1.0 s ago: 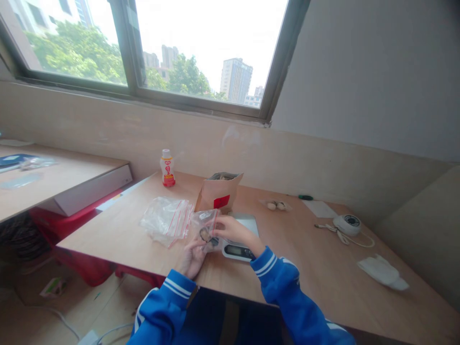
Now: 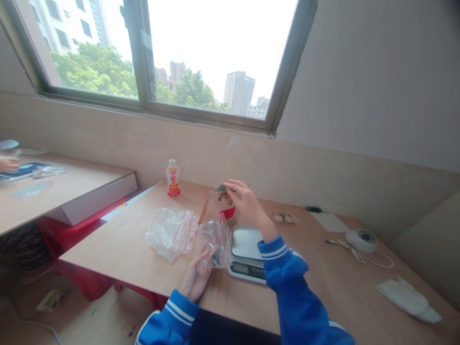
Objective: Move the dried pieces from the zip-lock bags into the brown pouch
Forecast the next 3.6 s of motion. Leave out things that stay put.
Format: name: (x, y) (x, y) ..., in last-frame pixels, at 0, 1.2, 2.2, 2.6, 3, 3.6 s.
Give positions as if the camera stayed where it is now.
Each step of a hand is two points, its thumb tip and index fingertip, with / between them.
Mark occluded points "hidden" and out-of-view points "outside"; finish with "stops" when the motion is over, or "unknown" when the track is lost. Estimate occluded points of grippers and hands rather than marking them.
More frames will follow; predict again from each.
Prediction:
tan and black dried piece: hidden hidden (215, 255) (218, 247) (242, 179) hidden
left hand: (209, 252)/(208, 237) (206, 251)/(207, 239) (208, 256)/(202, 235) (207, 255)/(200, 235) (206, 256)/(199, 235) (207, 257)/(203, 234)

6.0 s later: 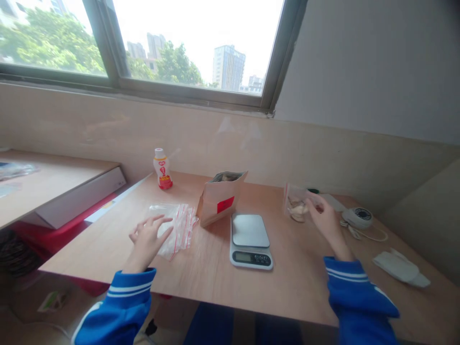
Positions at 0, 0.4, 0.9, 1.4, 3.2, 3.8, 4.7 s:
clear zip-lock bag: (299, 203) (245, 272) (234, 291) (235, 285) (222, 246) (222, 249) (206, 236)
brown dried piece: hidden hidden hidden hidden (223, 246) (230, 238) (225, 175)
left hand: (172, 227)/(173, 223) (227, 259)/(228, 259) (230, 264)/(225, 274) (234, 271)/(231, 281) (207, 239)/(208, 227) unknown
right hand: (305, 200)/(304, 193) (256, 248)/(250, 236) (230, 278)/(230, 278) (237, 273)/(235, 279) (215, 256)/(208, 228) (218, 246)/(217, 226) (233, 174)/(230, 177)

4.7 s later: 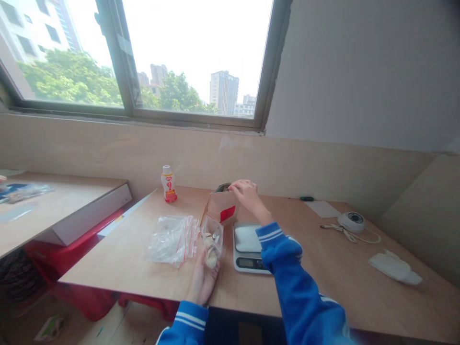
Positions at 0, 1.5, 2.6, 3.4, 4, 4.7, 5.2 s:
brown paper pouch with red label: (222, 206) (222, 206) (222, 206) (222, 206) (225, 210) (226, 212) (222, 216)
clear zip-lock bag: (211, 241) (218, 244) (217, 244) (217, 241) (214, 243) (211, 245) (177, 238)
tan dried slice: hidden hidden hidden (229, 231) (230, 200) hidden hidden
left hand: (208, 249)/(211, 242) (212, 249)/(214, 240) (210, 255)/(213, 238) (220, 259)/(218, 241) unknown
right hand: (233, 185)/(230, 189) (255, 180)/(258, 178) (237, 215)/(227, 218) (229, 237)/(231, 227) (225, 201)/(229, 196) (221, 205)/(223, 193) (231, 217)/(230, 196)

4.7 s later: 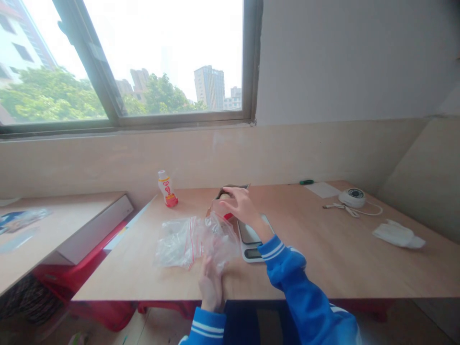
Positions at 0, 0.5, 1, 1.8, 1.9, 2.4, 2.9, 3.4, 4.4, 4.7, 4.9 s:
brown paper pouch with red label: (227, 207) (224, 211) (222, 212) (218, 212) (218, 212) (218, 212) (219, 207) (227, 205) stops
clear zip-lock bag: (218, 241) (182, 239) stops
left hand: (211, 254)/(213, 241) (152, 242)/(154, 237) (187, 243)/(187, 232) (185, 244)/(184, 234) (185, 243)/(184, 234) (200, 241)/(201, 237) (210, 227)/(202, 227) (208, 226)/(201, 230) (221, 225)/(217, 224) (212, 229)/(206, 226) (215, 226)/(209, 224)
right hand: (221, 201)/(221, 189) (232, 211)/(229, 191) unknown

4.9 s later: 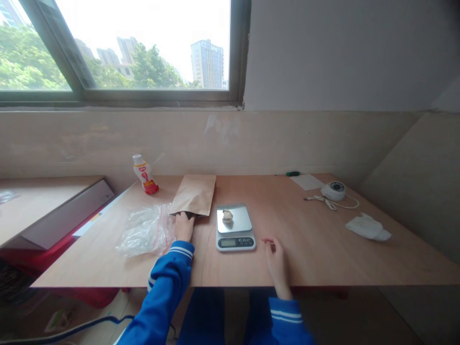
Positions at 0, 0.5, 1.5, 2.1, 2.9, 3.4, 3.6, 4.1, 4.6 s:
pale dried piece with dark stem: hidden hidden hidden hidden (196, 219) (196, 220) (196, 218) (236, 230) (243, 218)
round dark brown dried piece: hidden hidden hidden hidden hidden (190, 228) (195, 228) (227, 245) (212, 246)
left hand: (193, 215)/(188, 213) (190, 218)/(191, 218) (192, 218)/(187, 217) (197, 215)/(194, 211) (196, 222)/(194, 217) (197, 222)/(194, 219) (195, 218)/(195, 219) (233, 230)/(233, 228) (215, 230)/(220, 231)
right hand: (268, 242)/(262, 243) (267, 242)/(262, 243) (267, 243)/(261, 244) (267, 243)/(261, 244) (267, 243)/(261, 244) (267, 244)/(261, 244) (267, 244)/(261, 244) (248, 234)/(247, 225) (239, 218)/(246, 212)

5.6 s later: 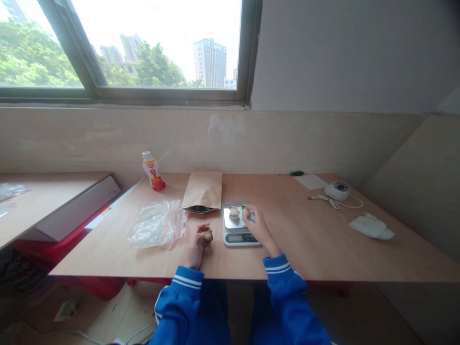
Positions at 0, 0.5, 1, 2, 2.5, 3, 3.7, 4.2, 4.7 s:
round tan dried piece: (234, 213) (234, 213) (234, 213) (231, 208) (216, 209) (215, 210) (213, 209) (211, 210) hidden
pale dried piece with dark stem: (246, 212) (243, 210) (243, 210) (266, 215) (263, 218) (263, 218) (265, 220) (264, 219) (268, 217)
round dark brown dried piece: (207, 236) (226, 223) (235, 220) (227, 216) (217, 219) (217, 220) (216, 220) (214, 220) hidden
left hand: (205, 232)/(208, 225) (227, 225)/(225, 219) (235, 225)/(239, 224) (235, 214)/(230, 203) (216, 209)/(215, 210) (213, 208)/(215, 213) (211, 208)/(213, 210) (206, 209)/(213, 212) unknown
right hand: (245, 216)/(246, 208) (274, 227)/(272, 225) (272, 226)/(267, 225) (272, 217)/(268, 213) (254, 238)/(247, 237) (253, 233)/(247, 235) (264, 224)/(265, 215) (269, 223)/(265, 217) (268, 219)/(269, 214)

